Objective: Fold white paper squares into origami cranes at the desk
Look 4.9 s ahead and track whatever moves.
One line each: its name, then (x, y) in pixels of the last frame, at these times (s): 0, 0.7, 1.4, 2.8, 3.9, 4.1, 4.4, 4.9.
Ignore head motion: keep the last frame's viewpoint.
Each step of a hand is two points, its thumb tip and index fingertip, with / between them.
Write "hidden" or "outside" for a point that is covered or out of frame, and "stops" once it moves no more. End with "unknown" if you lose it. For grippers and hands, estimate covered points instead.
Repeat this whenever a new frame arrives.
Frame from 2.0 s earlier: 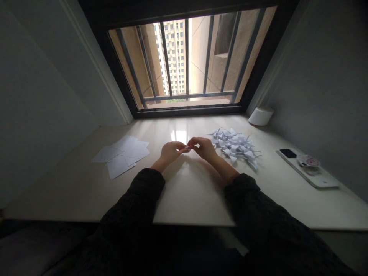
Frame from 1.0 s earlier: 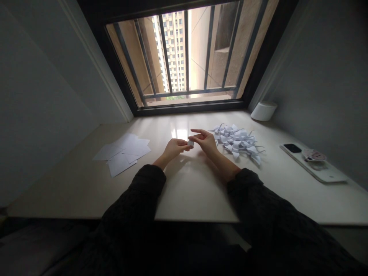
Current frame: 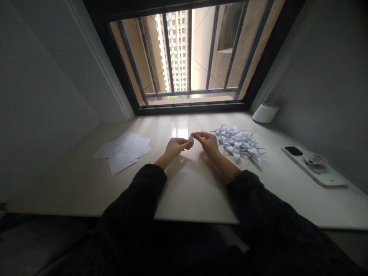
white origami paper crane: (191, 140) (190, 137) (187, 135) stops

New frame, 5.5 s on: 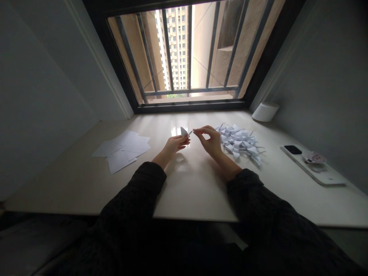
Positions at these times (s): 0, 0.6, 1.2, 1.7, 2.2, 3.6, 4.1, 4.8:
white origami paper crane: (185, 133) (185, 135) (185, 135) (186, 136) (185, 136) (192, 135) (189, 140) (188, 138)
right hand: (196, 132)/(194, 131) (193, 135)/(194, 136) (193, 134)/(194, 135) (194, 133)/(196, 137) (196, 131)/(196, 134) (191, 136)/(191, 137) (188, 139)/(188, 141) (188, 137)/(189, 139)

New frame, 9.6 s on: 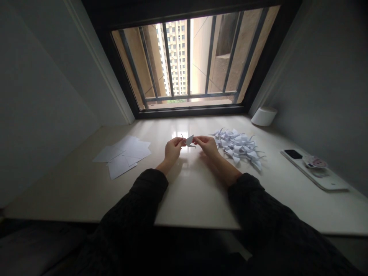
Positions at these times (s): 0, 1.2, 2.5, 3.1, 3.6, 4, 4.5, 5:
left hand: (186, 140)/(186, 141) (190, 141)/(190, 144) (187, 139)/(187, 147) (188, 140)/(188, 148) (186, 138)/(187, 149) (184, 136)/(186, 147) (181, 134)/(184, 146) (183, 136)/(185, 147)

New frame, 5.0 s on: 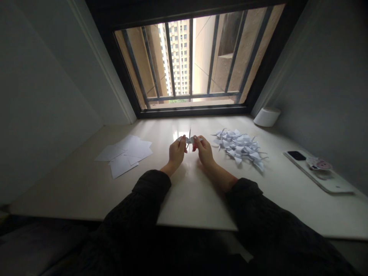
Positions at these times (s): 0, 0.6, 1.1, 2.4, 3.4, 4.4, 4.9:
white origami paper crane: (189, 140) (190, 142) (190, 143) (196, 144) (193, 142) (197, 145) (196, 145)
left hand: (185, 136)/(187, 147) (189, 139)/(189, 148) (187, 136)/(188, 148) (196, 147)/(193, 143) (194, 145)/(192, 140) (196, 146)/(194, 143) (197, 146)/(194, 143)
right hand: (194, 137)/(194, 144) (192, 138)/(192, 146) (194, 137)/(194, 146) (196, 136)/(197, 146) (194, 142)/(192, 134) (199, 140)/(194, 140) (199, 142)/(199, 146)

